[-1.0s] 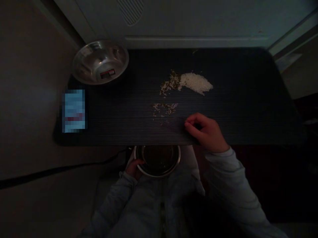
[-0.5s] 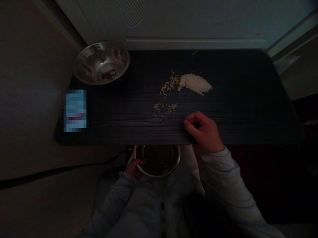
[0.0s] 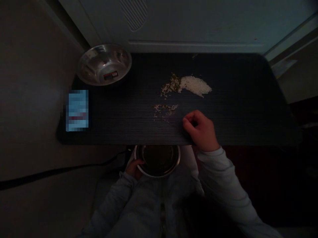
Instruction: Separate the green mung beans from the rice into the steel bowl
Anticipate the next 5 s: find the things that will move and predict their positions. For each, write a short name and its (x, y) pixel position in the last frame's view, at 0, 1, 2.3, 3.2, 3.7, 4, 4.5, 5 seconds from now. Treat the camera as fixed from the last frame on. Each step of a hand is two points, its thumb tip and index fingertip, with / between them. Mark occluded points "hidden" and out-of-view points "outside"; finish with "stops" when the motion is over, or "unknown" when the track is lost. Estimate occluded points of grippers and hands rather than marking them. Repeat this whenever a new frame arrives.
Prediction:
clear plastic scraper card: (174, 118) (162, 131) (183, 111) (179, 122) (195, 135) (180, 140) (173, 135) (173, 132)
right hand: (185, 121)/(186, 122) (170, 134)/(170, 132) (194, 112)/(193, 110) (189, 121)/(187, 120) (205, 134)/(204, 133) (190, 144)/(189, 143) (183, 138)/(182, 136) (184, 135)/(183, 134)

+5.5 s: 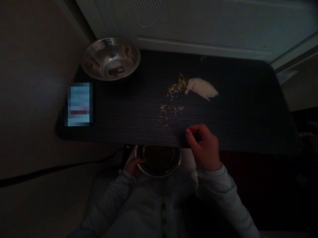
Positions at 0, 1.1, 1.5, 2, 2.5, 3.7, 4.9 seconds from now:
clear plastic scraper card: (178, 131) (173, 130) (166, 133) (162, 138) (188, 123) (182, 128) (179, 131)
right hand: (188, 133)/(188, 132) (183, 132)/(182, 130) (176, 135)/(174, 132) (173, 139)/(169, 136) (201, 123)/(198, 119) (192, 129)/(189, 127) (190, 132)/(187, 130)

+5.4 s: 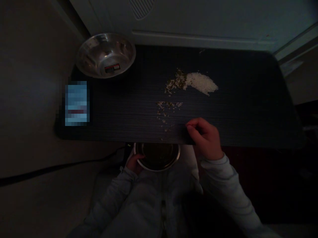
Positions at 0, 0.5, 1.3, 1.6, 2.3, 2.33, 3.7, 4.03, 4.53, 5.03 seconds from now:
clear plastic scraper card: (178, 128) (175, 130) (171, 133) (179, 129) (187, 126) (187, 126) (192, 124) (193, 123) (188, 124) (184, 127)
right hand: (189, 128)/(186, 129) (187, 130)/(184, 130) (181, 133)/(179, 132) (190, 129)/(186, 127) (198, 127)/(195, 126) (197, 127)/(195, 126) (202, 123)/(201, 124) (204, 123)/(202, 124) (198, 125)/(196, 125) (195, 127)/(193, 128)

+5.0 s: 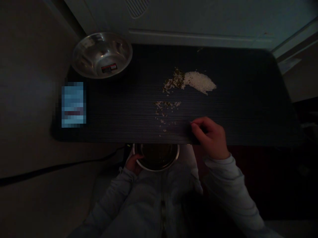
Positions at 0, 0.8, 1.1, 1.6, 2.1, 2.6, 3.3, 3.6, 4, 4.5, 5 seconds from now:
clear plastic scraper card: (183, 126) (177, 132) (176, 133) (172, 133) (166, 123) (168, 127) (174, 125) (177, 126) (178, 129) (181, 127) (197, 114)
right hand: (193, 127)/(192, 127) (187, 132)/(186, 132) (187, 133)/(184, 132) (181, 135)/(180, 131) (171, 128)/(174, 129) (174, 128)/(178, 133) (179, 130)/(184, 135) (182, 132)/(186, 137) (184, 133)/(187, 138) (185, 131)/(189, 136) (205, 115)/(207, 118)

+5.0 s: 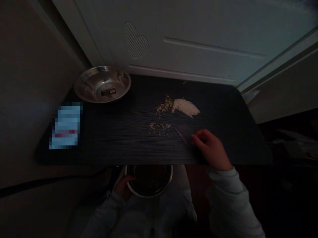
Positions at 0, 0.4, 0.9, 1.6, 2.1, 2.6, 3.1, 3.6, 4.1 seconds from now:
clear plastic scraper card: (186, 136) (181, 131) (178, 132) (180, 132) (179, 131) (176, 130) (175, 132) (179, 131) (172, 131)
right hand: (193, 137)/(194, 139) (190, 134)/(189, 134) (187, 136)/(186, 136) (187, 135)/(188, 135) (187, 133)/(188, 133) (183, 133)/(183, 132) (184, 135)/(183, 134) (187, 134)/(187, 135) (182, 134)/(182, 135)

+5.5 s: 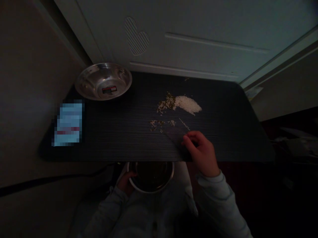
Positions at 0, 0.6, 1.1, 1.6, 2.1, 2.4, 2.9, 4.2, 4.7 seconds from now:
clear plastic scraper card: (176, 136) (177, 135) (177, 134) (181, 133) (178, 128) (177, 127) (175, 128) (184, 120) (182, 112)
right hand: (185, 139)/(185, 138) (186, 138)/(186, 138) (186, 137)/(186, 137) (189, 136)/(189, 136) (187, 131)/(187, 131) (184, 129)/(184, 129) (183, 129)/(183, 129) (192, 122)/(192, 123) (192, 113)/(191, 113)

